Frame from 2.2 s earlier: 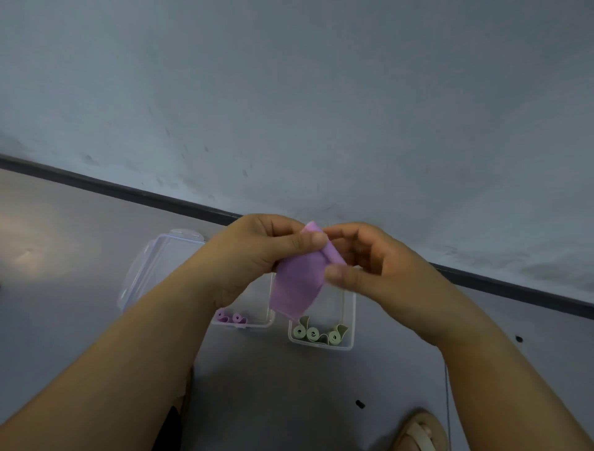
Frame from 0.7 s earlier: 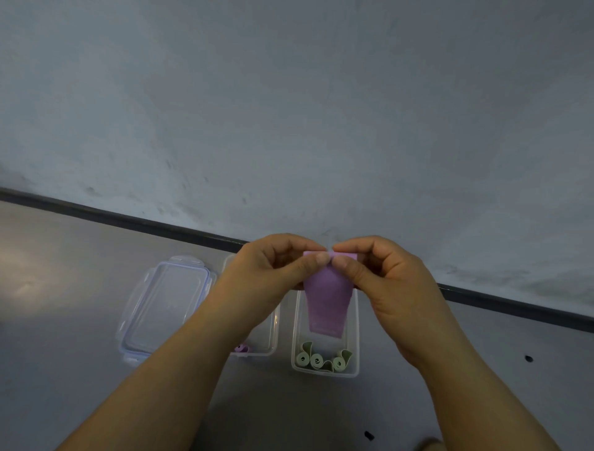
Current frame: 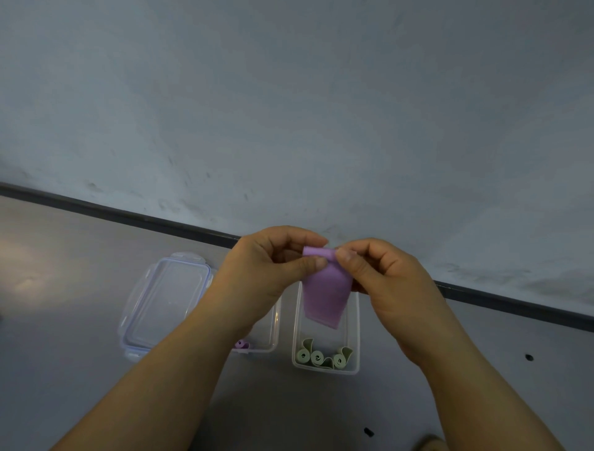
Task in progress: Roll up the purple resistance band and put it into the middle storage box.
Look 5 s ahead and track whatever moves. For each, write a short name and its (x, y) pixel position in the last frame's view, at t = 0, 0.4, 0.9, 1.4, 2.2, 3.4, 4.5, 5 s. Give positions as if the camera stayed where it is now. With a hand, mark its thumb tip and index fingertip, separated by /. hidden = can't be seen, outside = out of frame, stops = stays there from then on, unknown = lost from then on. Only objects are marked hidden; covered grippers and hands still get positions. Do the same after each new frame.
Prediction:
purple resistance band: (327, 281) (324, 280) (316, 281) (310, 288) (307, 336) (300, 335) (299, 317) (312, 277)
left hand: (323, 261)/(327, 242) (325, 257)/(327, 244) (321, 264)/(321, 242) (318, 277)/(327, 271) (329, 330)/(337, 326) (327, 321)/(331, 322) (333, 302)/(327, 302) (315, 258)/(323, 253)
right hand: (348, 252)/(329, 252) (333, 258)/(331, 249) (337, 256)/(327, 252) (327, 313)/(319, 260) (320, 379)/(298, 296) (326, 377)/(299, 285) (307, 358)/(301, 268) (344, 246)/(326, 260)

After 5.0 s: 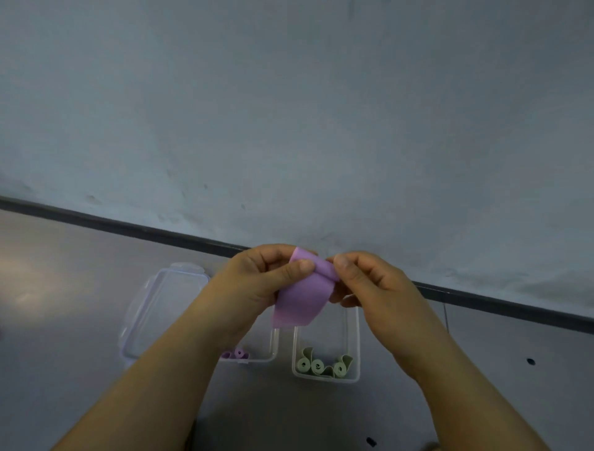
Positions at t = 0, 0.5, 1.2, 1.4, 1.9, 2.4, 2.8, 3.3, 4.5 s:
purple resistance band: (306, 286) (318, 283) (313, 282) (318, 283) (298, 293) (300, 343) (299, 339) (297, 340) (294, 323)
left hand: (309, 268)/(318, 263) (312, 263)/(321, 251) (309, 269)/(313, 250) (312, 271)/(312, 245) (313, 283)/(315, 275) (307, 329)/(323, 331) (324, 334)/(321, 330) (317, 322)/(325, 327) (314, 307)/(320, 308)
right hand: (337, 256)/(321, 269) (331, 259)/(327, 251) (334, 255)/(323, 260) (331, 258)/(322, 253) (311, 303)/(312, 263) (301, 381)/(282, 296) (303, 376)/(299, 298) (306, 369)/(295, 294) (299, 359)/(297, 281)

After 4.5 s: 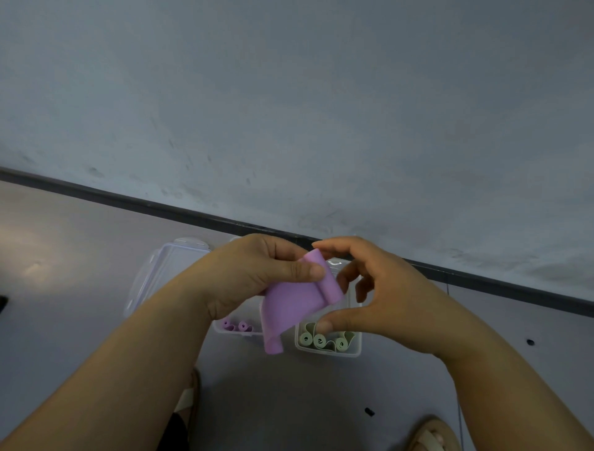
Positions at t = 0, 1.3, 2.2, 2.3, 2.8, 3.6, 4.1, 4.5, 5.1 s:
purple resistance band: (302, 293) (323, 262) (326, 258) (324, 262) (322, 259) (302, 310) (310, 316) (314, 315) (311, 310)
left hand: (322, 277)/(328, 280) (322, 241)/(325, 239) (324, 241)/(327, 235) (321, 242)/(325, 238) (319, 249)/(322, 232) (315, 299)/(329, 299) (325, 318)/(333, 308) (321, 316)/(335, 308) (331, 300)/(328, 309)
right hand: (307, 329)/(306, 251) (333, 238)/(335, 234) (339, 234)/(331, 229) (335, 237)/(331, 229) (336, 236)/(327, 237) (303, 345)/(289, 258) (319, 345)/(309, 274) (322, 343)/(307, 272) (312, 339)/(303, 266)

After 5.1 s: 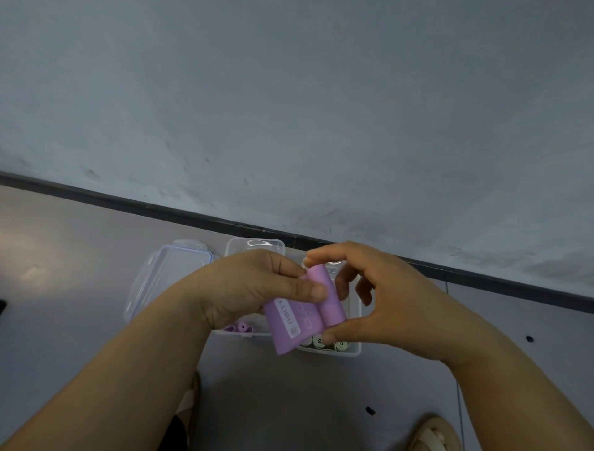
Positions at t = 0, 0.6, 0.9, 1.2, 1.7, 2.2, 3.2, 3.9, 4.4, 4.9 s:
purple resistance band: (309, 309) (307, 305) (308, 266) (315, 253) (316, 254) (319, 256) (326, 241) (320, 240) (319, 251) (329, 262)
left hand: (330, 299)/(327, 308) (328, 288)/(323, 298) (315, 252)/(327, 252) (315, 241)/(324, 235) (320, 241)/(325, 230) (317, 240)/(323, 235) (317, 241)/(324, 231) (310, 238)/(320, 221) (318, 245)/(325, 233) (318, 242)/(331, 244)
right hand: (310, 338)/(301, 265) (309, 336)/(302, 267) (343, 243)/(317, 244) (353, 217)/(326, 253) (351, 214)/(330, 247) (336, 232)/(330, 241) (333, 241)/(329, 230) (318, 249)/(320, 234) (294, 296)/(319, 203) (303, 293)/(318, 238)

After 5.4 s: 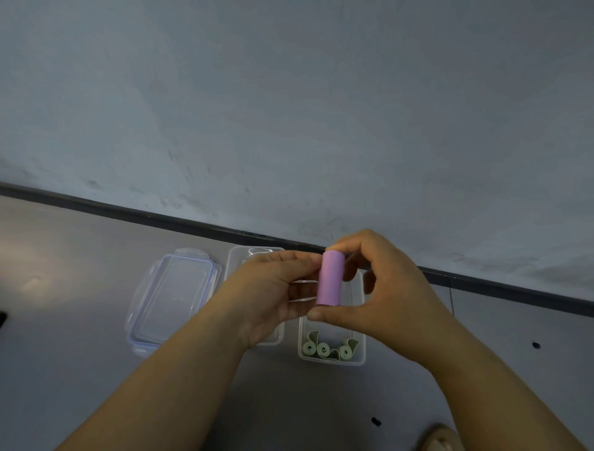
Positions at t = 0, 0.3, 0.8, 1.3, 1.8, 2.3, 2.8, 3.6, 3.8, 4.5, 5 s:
purple resistance band: (330, 277) (330, 277) (327, 280) (334, 283) (331, 281) (327, 279) (323, 277) (272, 320) (275, 342) (261, 323) (260, 333)
left hand: (321, 259)/(334, 264) (321, 254)/(333, 259) (331, 271)/(336, 262) (336, 276)/(340, 271) (333, 273)/(338, 271) (330, 270)/(336, 267) (332, 281)/(332, 264) (278, 317)/(276, 305) (236, 327)/(240, 326) (221, 321)/(211, 318) (222, 326)/(217, 325)
right hand: (303, 321)/(322, 260) (305, 314)/(324, 258) (299, 324)/(314, 243) (311, 305)/(322, 260) (308, 305)/(321, 261) (309, 306)/(325, 261) (305, 304)/(322, 238) (271, 308)/(279, 301) (277, 331)/(282, 328) (259, 323)/(262, 321) (261, 331)/(261, 330)

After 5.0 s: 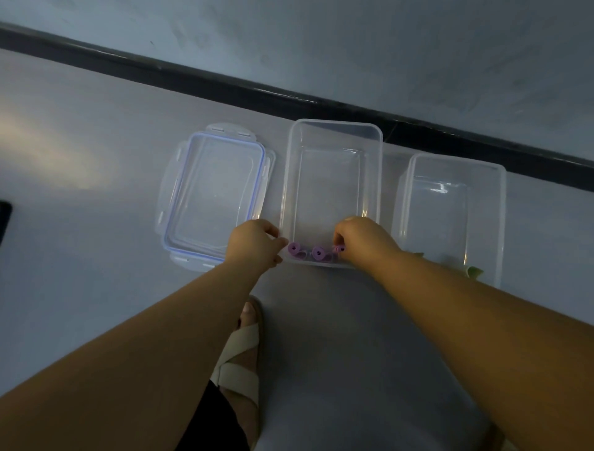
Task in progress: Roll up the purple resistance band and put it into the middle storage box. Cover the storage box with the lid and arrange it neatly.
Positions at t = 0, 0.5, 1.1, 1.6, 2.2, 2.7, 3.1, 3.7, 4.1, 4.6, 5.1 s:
clear lid with blue seal and latches: (214, 196) (214, 196) (214, 196) (214, 196) (208, 196) (172, 193) (137, 129) (326, 193) (332, 192) stops
left hand: (285, 238)/(277, 235) (285, 238)/(280, 237) (284, 238)/(279, 237) (242, 223)/(243, 231) (211, 260)/(200, 235) (216, 258)/(193, 224) (134, 191)/(144, 178) (263, 204)/(266, 211) (285, 205)/(271, 209) (287, 212)/(270, 210) (288, 211)/(273, 207)
right hand: (339, 248)/(336, 245) (339, 249)/(340, 252) (340, 244)/(338, 243) (331, 224)/(324, 223) (236, 231)/(246, 235) (193, 221)/(195, 226) (162, 169)/(184, 168) (379, 195)/(398, 180) (377, 199)/(395, 184) (371, 205)/(392, 188) (375, 203)/(393, 186)

